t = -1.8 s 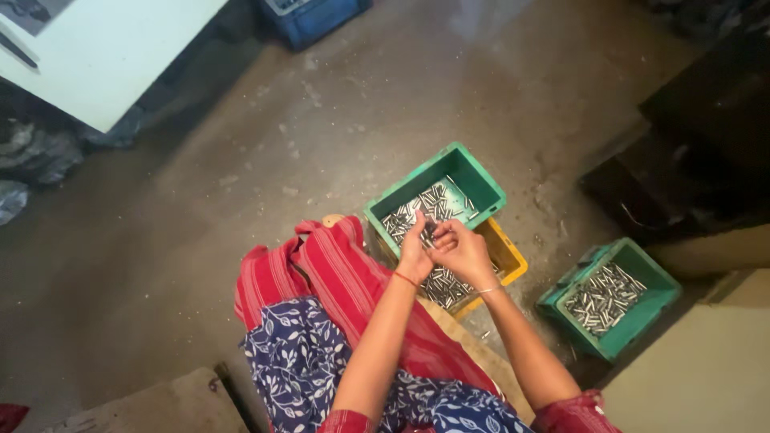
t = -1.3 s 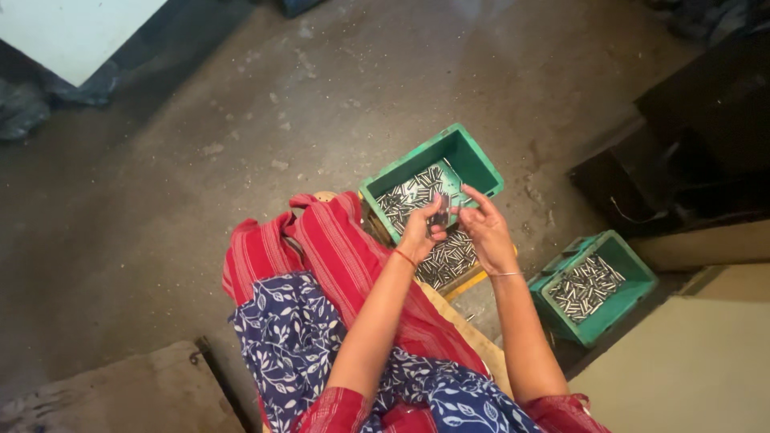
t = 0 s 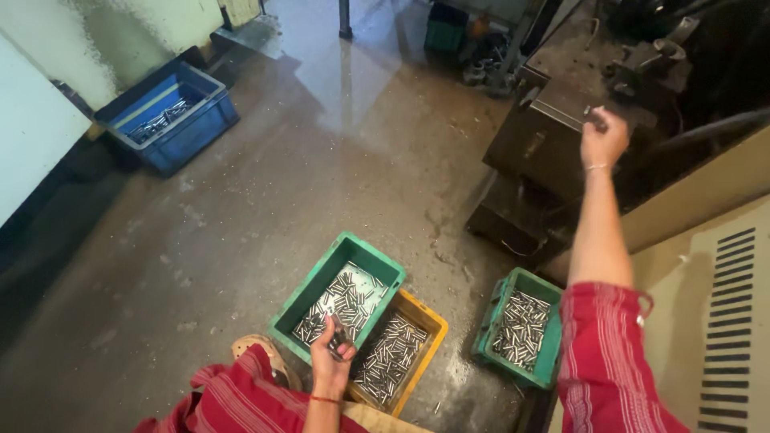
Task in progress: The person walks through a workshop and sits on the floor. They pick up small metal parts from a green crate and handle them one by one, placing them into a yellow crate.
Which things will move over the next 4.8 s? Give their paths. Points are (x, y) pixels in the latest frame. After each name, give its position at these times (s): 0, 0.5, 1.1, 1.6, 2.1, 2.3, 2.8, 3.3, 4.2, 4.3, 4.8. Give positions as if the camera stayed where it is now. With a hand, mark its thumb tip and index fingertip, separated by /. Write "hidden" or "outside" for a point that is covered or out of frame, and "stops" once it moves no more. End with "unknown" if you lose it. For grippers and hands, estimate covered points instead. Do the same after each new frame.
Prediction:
small steel slot gauge: (336, 327) (345, 318) (345, 320) (368, 321) (368, 324) (347, 328) (354, 326) (361, 328) (360, 315) (356, 315) (366, 321)
small bunch of steel pins: (337, 343) (350, 333) (347, 331) (364, 336) (368, 336) (350, 335) (355, 338) (357, 340) hidden hidden hidden
left hand: (326, 317)/(335, 324) (334, 314)/(342, 313) (330, 311)/(352, 312) (353, 312)/(369, 313) (353, 315)/(368, 312) (341, 317)/(349, 314) (340, 312)/(371, 306) (343, 313)/(359, 316) (347, 312)/(370, 307) (343, 314)/(369, 311) (354, 312)/(368, 311)
right hand: (587, 114)/(596, 97) (438, 265)/(441, 261) (347, 350)/(354, 332) (379, 322)/(374, 319) (397, 322)/(389, 325) (395, 317)/(383, 321) (365, 348)/(363, 334) (377, 337)/(372, 329) (362, 357)/(360, 337) (356, 361)/(355, 346) (376, 329)/(372, 319)

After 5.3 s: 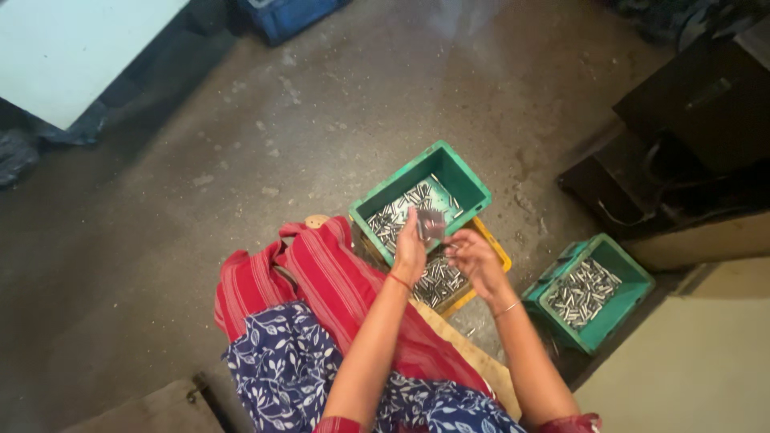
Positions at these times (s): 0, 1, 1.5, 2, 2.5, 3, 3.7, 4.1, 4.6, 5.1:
small steel slot gauge: (431, 223) (441, 228) (392, 178) (380, 199) (387, 195) (396, 203) (390, 196) (393, 202) (424, 206) (416, 204)
left hand: (410, 211)/(433, 218) (433, 217)/(445, 221) (377, 168)/(390, 174) (364, 184)/(378, 195) (374, 184)/(387, 192) (382, 191)/(397, 195) (371, 182)/(384, 190) (379, 205)/(398, 203) (406, 202)/(425, 204) (400, 210)/(422, 210)
right hand: (456, 248)/(454, 237) (455, 231)/(447, 226) (443, 260)/(448, 238) (407, 246)/(413, 200) (399, 267)/(381, 255) (393, 248)/(387, 246) (418, 193)/(411, 203) (438, 190)/(427, 196) (409, 234)/(410, 229) (392, 208)/(396, 212)

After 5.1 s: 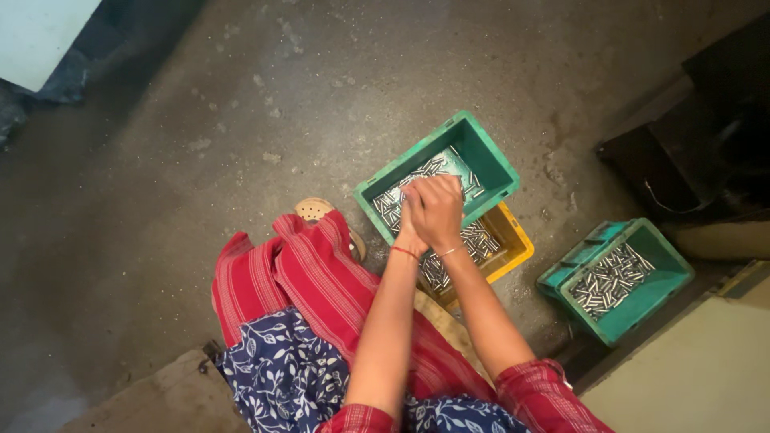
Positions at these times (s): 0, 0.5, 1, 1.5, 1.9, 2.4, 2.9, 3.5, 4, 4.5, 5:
small steel slot gauge: (433, 178) (424, 174) (443, 179) (440, 193) (447, 215) (456, 222) (448, 213) (453, 213) (465, 220) stops
handful of steel pins: (432, 206) (427, 197) (435, 200) (435, 208) (433, 230) (442, 237) (440, 229) (441, 226) (452, 233) stops
left hand: (415, 183)/(440, 184) (404, 173)/(426, 177) (420, 176)/(442, 184) (420, 181)/(439, 193) (421, 197)/(437, 213) (443, 199)/(455, 219) (435, 191)/(448, 212) (436, 192)/(448, 210) (452, 197)/(460, 219) (442, 197)/(456, 208) (451, 194)/(461, 218)
right hand: (406, 189)/(410, 193) (436, 229)/(440, 219) (434, 226)/(443, 209) (436, 233)/(441, 218) (471, 222)/(465, 212) (470, 226)/(466, 219) (453, 242)/(459, 226) (473, 220)/(466, 211) (481, 232)/(476, 227) (440, 229)/(436, 218) (481, 224)/(476, 215)

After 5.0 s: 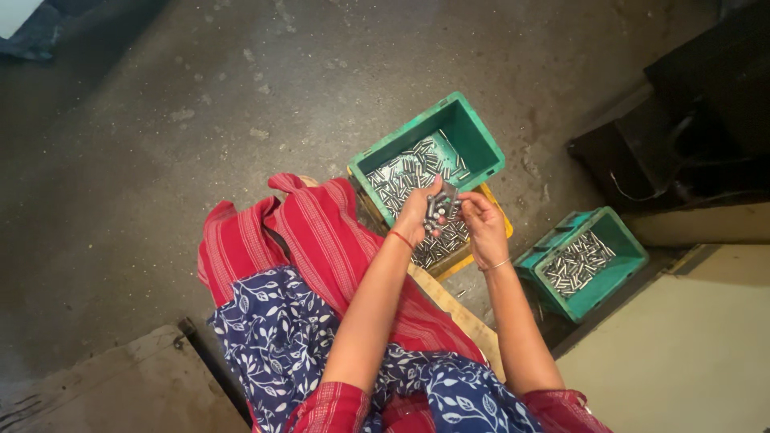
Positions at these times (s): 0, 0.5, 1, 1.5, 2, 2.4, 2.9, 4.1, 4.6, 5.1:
right hand: (465, 205)/(461, 197) (465, 207)/(461, 203) (469, 209)/(470, 203) (465, 217)/(468, 205) (468, 201)/(467, 192) (459, 205)/(458, 198) (437, 214)/(441, 200) (437, 205)/(436, 186) (441, 205)/(444, 196) (466, 200)/(457, 194)

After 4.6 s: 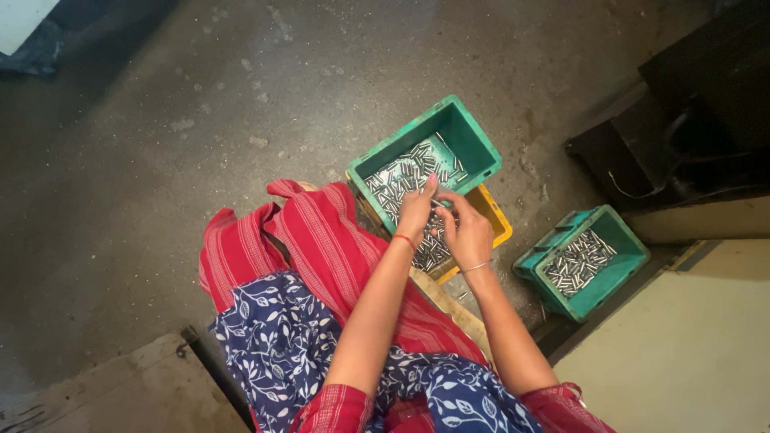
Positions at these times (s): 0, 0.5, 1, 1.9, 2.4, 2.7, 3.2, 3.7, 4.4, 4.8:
small steel slot gauge: hidden (444, 195) (445, 197) (446, 200) (442, 195) (434, 200) (434, 196) (432, 194) (412, 186) (403, 199)
handful of steel pins: (434, 214) (434, 217) (434, 218) (433, 217) (432, 218) (428, 219) (426, 211) (421, 210) (415, 208) (407, 223)
left hand: (433, 176)/(441, 196) (430, 174)/(436, 200) (431, 177)/(439, 198) (436, 179)/(441, 203) (433, 178)/(440, 201) (419, 178)/(431, 194) (420, 180)/(432, 187) (419, 175)/(432, 187) (400, 177)/(410, 190) (388, 192)/(405, 200)
right hand: (439, 207)/(442, 198) (464, 202)/(456, 196) (461, 206)/(452, 207) (462, 209)/(465, 195) (462, 217)/(463, 208) (432, 233)/(436, 215) (431, 222)/(434, 214) (426, 219)/(433, 209) (474, 209)/(470, 206) (401, 248)/(402, 237)

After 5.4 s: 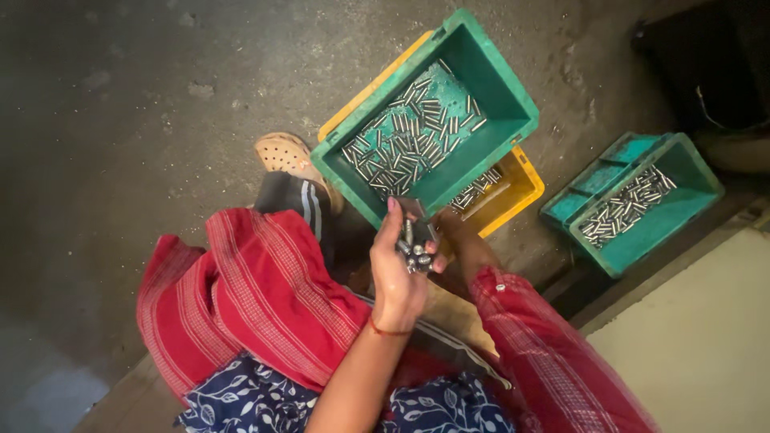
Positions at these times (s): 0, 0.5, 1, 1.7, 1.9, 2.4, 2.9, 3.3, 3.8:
small steel slot gauge: (415, 216) (410, 220) (398, 218) (408, 225) (407, 224) (412, 213) (419, 183) (425, 180) (451, 190)
handful of steel pins: (415, 250) (410, 254) (398, 254) (406, 258) (406, 258) (411, 249) (415, 215) (419, 215) (438, 219)
short steel pin: hidden hidden hidden hidden hidden hidden (500, 223) (506, 221) (490, 185)
left hand: (385, 201)/(409, 219) (384, 206)/(407, 221) (373, 204)/(394, 216) (382, 207)/(403, 227) (381, 208)/(402, 227) (391, 200)/(410, 215) (397, 166)/(415, 186) (406, 169)/(426, 182) (438, 169)/(442, 193)
right hand: (392, 196)/(394, 184) (435, 189)/(429, 185) (508, 220)/(511, 226) (464, 240)/(483, 247) (460, 236)/(478, 242) (495, 209)/(493, 211) (510, 209)/(506, 219) (515, 211)/(513, 211) (502, 189)/(488, 177)

